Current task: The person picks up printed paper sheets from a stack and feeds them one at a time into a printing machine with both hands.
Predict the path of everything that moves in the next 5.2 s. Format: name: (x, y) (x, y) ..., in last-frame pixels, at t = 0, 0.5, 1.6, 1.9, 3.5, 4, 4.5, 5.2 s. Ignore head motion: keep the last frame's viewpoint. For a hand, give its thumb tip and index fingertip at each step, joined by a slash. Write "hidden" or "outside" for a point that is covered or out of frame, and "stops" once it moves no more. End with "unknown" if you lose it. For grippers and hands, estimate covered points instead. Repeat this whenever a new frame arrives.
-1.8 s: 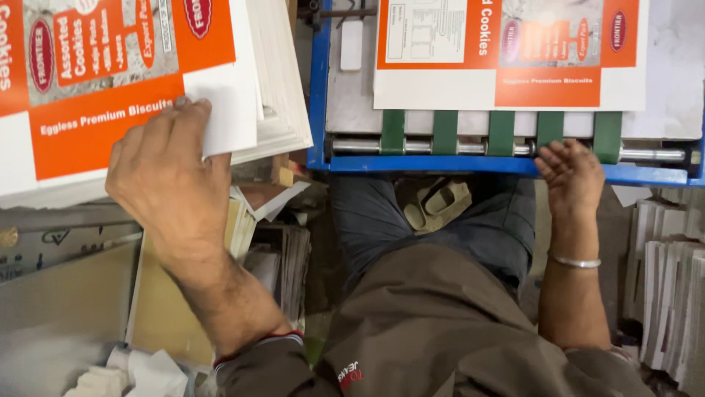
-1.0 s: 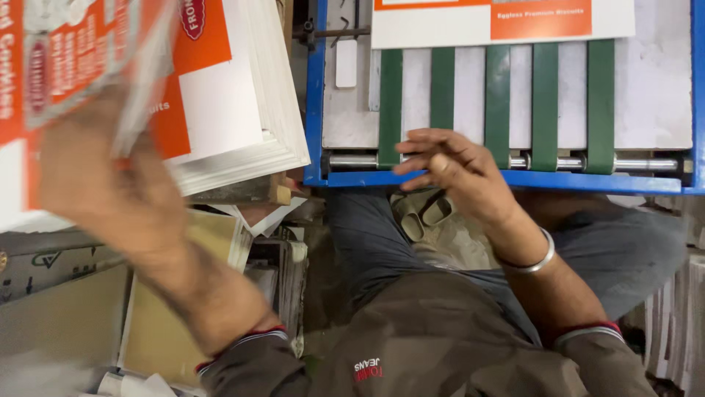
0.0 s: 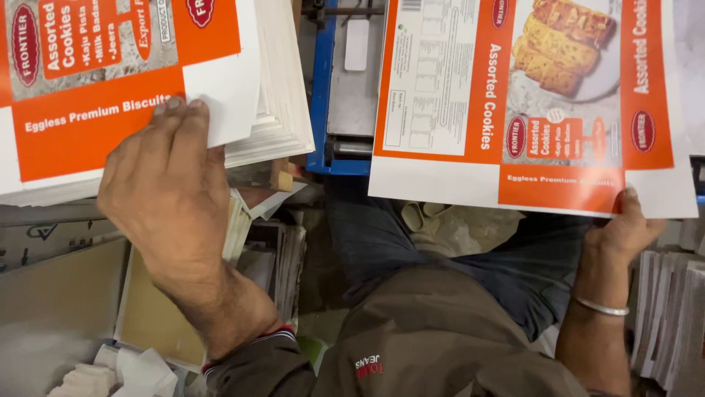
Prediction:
orange and white printed sheet: (531, 99) (527, 67) (618, 20) hidden hidden hidden hidden hidden
orange and white printed sheet: (121, 75) (125, 81) (332, 106) (511, 60) (483, 52) hidden hidden hidden
orange and white printed sheet: hidden hidden (36, 89) (98, 103) (57, 173) (386, 100) (504, 66) (521, 91)
orange and white printed sheet: hidden hidden hidden hidden hidden hidden (36, 156) (114, 90)
left hand: (207, 142)/(196, 111) (211, 153)/(199, 128) (431, 258)/(422, 190) (216, 137)/(191, 97) (237, 118)/(220, 93) (335, 167)/(287, 104) (197, 101)/(170, 84) (173, 125)/(176, 114)
right hand: (627, 187)/(648, 164) (630, 113)/(635, 105) (532, 122)/(529, 92) (609, 121)/(631, 98) (525, 130)/(505, 120) (580, 97)/(560, 67) (642, 120)/(634, 100) (635, 168)/(657, 139)

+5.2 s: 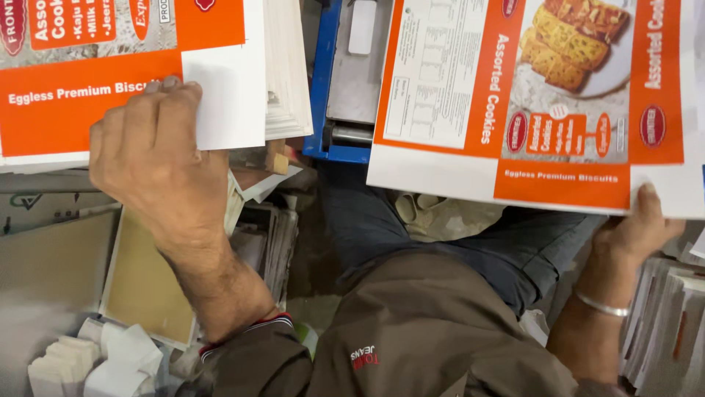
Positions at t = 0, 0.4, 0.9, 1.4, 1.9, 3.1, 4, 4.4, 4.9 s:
orange and white printed sheet: (536, 99) (528, 76) (530, 53) (530, 53) hidden hidden hidden hidden hidden
orange and white printed sheet: (127, 64) (128, 60) (137, 66) (381, 95) (545, 75) (523, 67) (634, 30) hidden hidden
orange and white printed sheet: hidden hidden hidden (63, 58) (112, 70) (104, 72) (330, 97) (517, 64) (525, 115)
orange and white printed sheet: hidden hidden hidden hidden hidden hidden outside (91, 86) (121, 63)
left hand: (186, 107)/(191, 95) (206, 120)/(191, 95) (204, 120)/(196, 61) (355, 196)/(328, 131) (214, 108)/(203, 71) (204, 123)/(200, 96) (433, 215)/(418, 148) (218, 109)/(197, 57) (197, 111)/(191, 82)
right hand: (643, 186)/(667, 159) (600, 157)/(587, 149) (559, 146)/(540, 126) (588, 110)/(600, 79) (642, 152)/(671, 132) (590, 158)/(578, 147) (536, 127)/(537, 95) (629, 139)/(656, 116) (623, 222)/(641, 203)

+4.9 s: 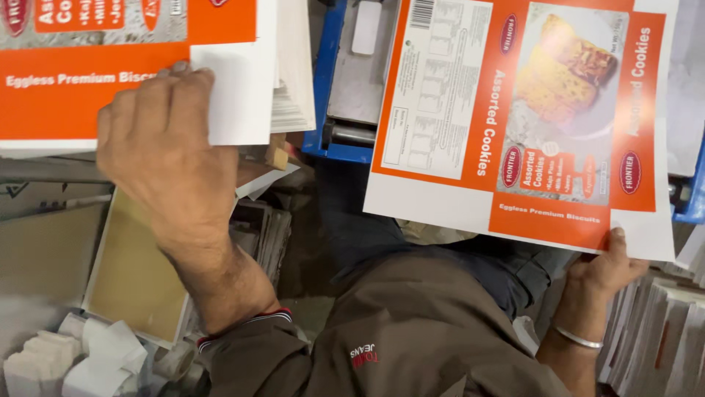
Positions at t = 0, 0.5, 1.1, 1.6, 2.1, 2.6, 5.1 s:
orange and white printed sheet: (525, 121) (535, 91) (524, 62) (524, 62) hidden hidden hidden
orange and white printed sheet: (132, 61) (131, 59) (24, 49) (302, 110) (526, 74) (524, 118) hidden
orange and white printed sheet: hidden hidden (182, 57) (182, 57) (109, 67) (133, 62) (527, 99)
left hand: (206, 111)/(202, 81) (213, 109)/(205, 86) (102, 82)/(80, 30) (448, 217)/(439, 148) (237, 99)/(206, 50) (215, 117)/(206, 83) unknown
right hand: (618, 229)/(636, 211) (626, 165)/(640, 147) (548, 163)/(536, 152) (523, 143)/(521, 109) (633, 148)/(654, 125) (620, 223)/(640, 205) (624, 204)/(643, 182)

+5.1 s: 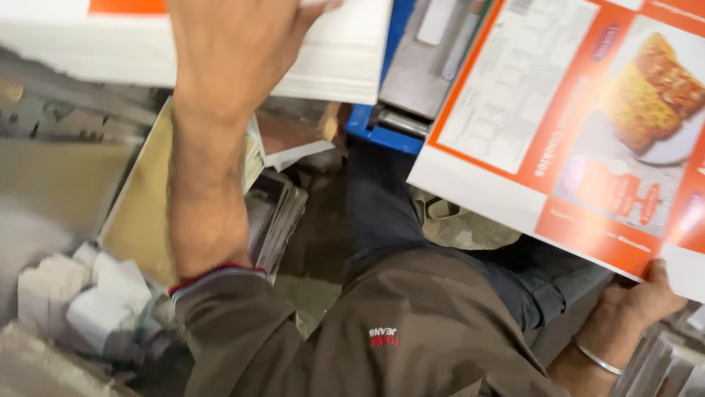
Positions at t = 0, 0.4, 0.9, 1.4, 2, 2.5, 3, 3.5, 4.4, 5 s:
orange and white printed sheet: (578, 132) (591, 140) (593, 112) (614, 79) (614, 79) hidden hidden hidden hidden hidden
orange and white printed sheet: hidden outside outside outside (524, 101) (586, 137) (593, 142) (585, 107) outside hidden
orange and white printed sheet: hidden hidden hidden (359, 7) (359, 7) outside outside outside (419, 70) (602, 130)
right hand: (655, 259)/(680, 241) (667, 250)/(698, 237) (658, 191)/(649, 182) (596, 170)/(575, 152) (667, 171)/(685, 147) (670, 255)/(702, 235) (681, 250)/outside (617, 206)/(603, 197) (605, 163)/(606, 131) (670, 239)/(692, 220)

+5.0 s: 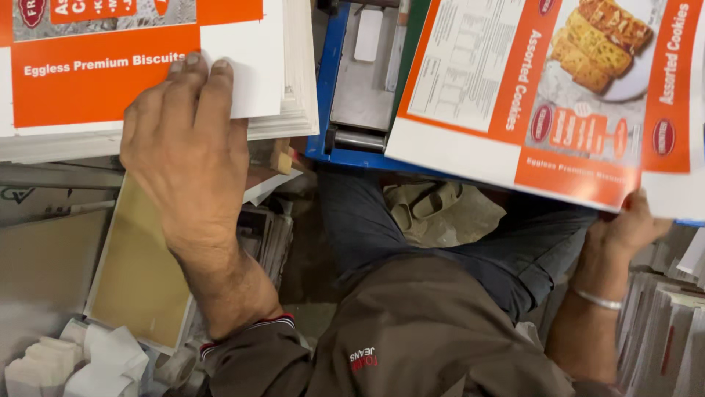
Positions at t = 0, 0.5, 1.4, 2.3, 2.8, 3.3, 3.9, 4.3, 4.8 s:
orange and white printed sheet: (551, 99) (542, 113) (530, 66) hidden hidden hidden hidden hidden hidden
orange and white printed sheet: (134, 57) (153, 44) (105, 32) (530, 81) (527, 128) (545, 100) (531, 68) (531, 68) hidden
orange and white printed sheet: hidden hidden (240, 44) (138, 53) (154, 49) (155, 51) (113, 13) (289, 91) (496, 88)
left hand: (225, 113)/(217, 70) (210, 108)/(211, 87) (185, 103)/(168, 44) (235, 112)/(202, 55) (198, 108)/(203, 83) (206, 105)/(204, 86) (154, 93)/(137, 49) (460, 187)/(465, 129) (277, 119)/(240, 53)
right hand: (634, 190)/(650, 168) (624, 207)/(639, 192) (536, 156)/(518, 142) (635, 151)/(660, 120) (628, 235)/(652, 212) (654, 176)/(675, 152) (539, 161)/(524, 152) (510, 159)/(498, 116) (624, 138)/(644, 112)

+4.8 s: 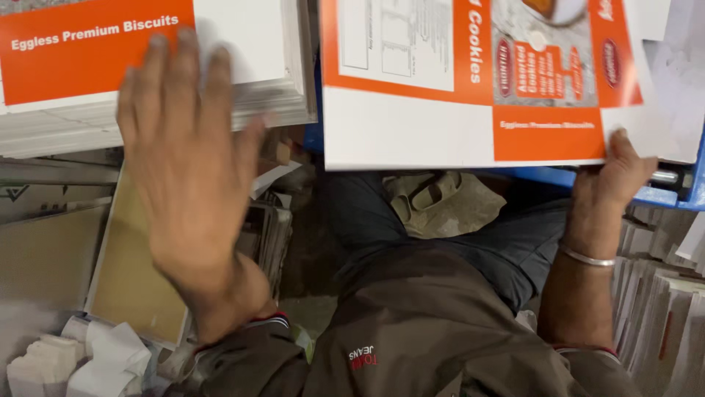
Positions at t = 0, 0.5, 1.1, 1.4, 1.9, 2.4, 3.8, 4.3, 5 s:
orange and white printed sheet: (490, 83) (536, 117) (535, 90) (526, 77) (568, 52) (568, 52) hidden hidden hidden
orange and white printed sheet: (127, 46) (139, 49) (134, 57) (132, 59) (234, 78) (447, 92) (528, 85) (523, 64) (523, 64)
orange and white printed sheet: hidden hidden hidden hidden hidden (90, 61) (138, 65) (55, 38) (398, 96)
left hand: (265, 126)/(223, 62) (219, 104)/(204, 53) (197, 117)/(186, 81) (200, 122)/(184, 86) (337, 143)/(332, 103) (344, 177)/(306, 114) (185, 109)/(193, 91) (133, 88)/(115, 31) (374, 214)/(346, 146)
right hand: (621, 129)/(641, 102) (637, 220)/(661, 194) (644, 159)/(655, 137) (585, 153)/(570, 150) (525, 158)/(504, 121) (615, 113)/(629, 84) (621, 154)/(620, 139) (547, 152)/(530, 142) (597, 122)/(602, 95)

